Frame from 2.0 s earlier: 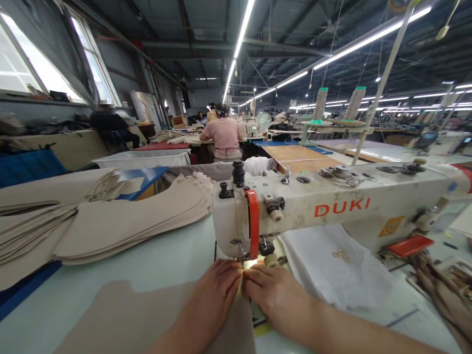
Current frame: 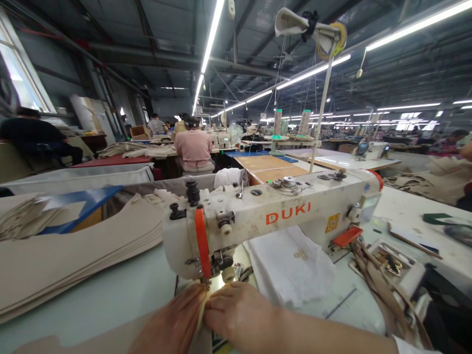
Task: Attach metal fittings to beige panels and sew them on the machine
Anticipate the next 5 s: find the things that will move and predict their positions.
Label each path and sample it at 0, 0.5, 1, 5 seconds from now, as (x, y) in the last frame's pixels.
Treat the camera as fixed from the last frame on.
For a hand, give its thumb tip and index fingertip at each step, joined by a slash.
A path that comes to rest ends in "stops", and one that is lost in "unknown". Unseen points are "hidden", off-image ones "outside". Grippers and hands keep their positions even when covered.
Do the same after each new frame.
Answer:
beige fabric panel: (118, 338) (123, 339) (111, 350) outside

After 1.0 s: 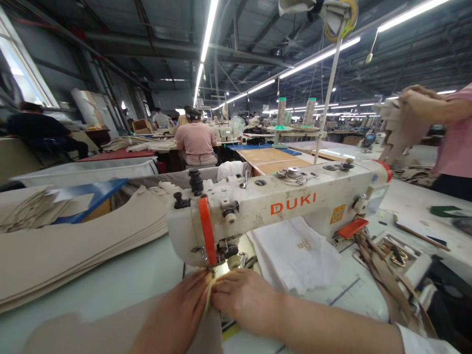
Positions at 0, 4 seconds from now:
beige fabric panel: (124, 332) outside

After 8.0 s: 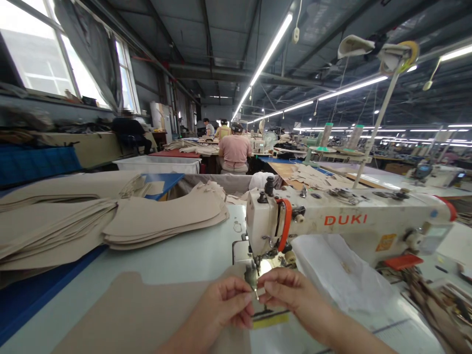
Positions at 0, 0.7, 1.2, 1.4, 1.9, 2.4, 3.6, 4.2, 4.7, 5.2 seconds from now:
beige fabric panel: (155, 315) (155, 315) (155, 315) (155, 315) (155, 315) (155, 315) (162, 326) (163, 348) outside (175, 344)
small beige strap tab: (257, 292) (246, 297) (247, 300) (248, 299) (248, 293) (247, 295) (255, 291) (252, 294) (249, 297) hidden
small gold metal ring: (257, 294) (251, 295) (246, 309) (245, 308) (249, 293) (249, 292) (248, 293) hidden hidden hidden
left hand: (257, 294)/(250, 299) (255, 292)/(246, 293) (243, 311)/(240, 303) (237, 310)/(239, 304) (244, 300)/(238, 301) (248, 299)/(241, 295) (224, 298)/(232, 288) (238, 302)/(246, 306) (242, 298)/(247, 309) (240, 298)/(246, 308)
right hand: (266, 289)/(261, 287) (252, 295)/(252, 295) (247, 310)/(249, 301) (247, 321)/(251, 303) (255, 299)/(257, 306) (250, 298)/(257, 301) (255, 299)/(257, 296) unknown

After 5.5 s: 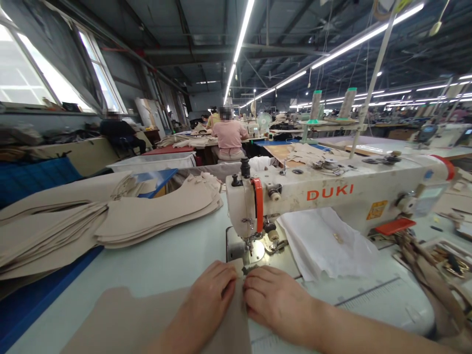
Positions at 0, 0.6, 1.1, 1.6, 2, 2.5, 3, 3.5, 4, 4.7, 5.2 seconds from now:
beige fabric panel: (156, 321) (158, 315) (157, 318) (158, 316) (160, 314) (162, 313) (157, 318) (152, 325) (173, 303) (188, 282) (184, 288)
left hand: (232, 278)/(238, 285) (232, 280)/(239, 286) (234, 279)/(240, 285) (233, 279)/(240, 286) (235, 274)/(242, 282) (235, 274)/(243, 281) (235, 277)/(243, 284) (234, 278)/(241, 283) (246, 263)/(252, 267) (248, 250)/(253, 256) (247, 252)/(252, 257)
right hand: (244, 310)/(246, 305) (243, 303)/(241, 301) (242, 305)/(241, 302) (242, 310)/(246, 312) (241, 312)/(246, 313) (241, 311)/(245, 311) (243, 303)/(238, 295) (242, 305)/(242, 299) (252, 289)/(253, 283) (256, 272)/(254, 268) (255, 273)/(254, 268)

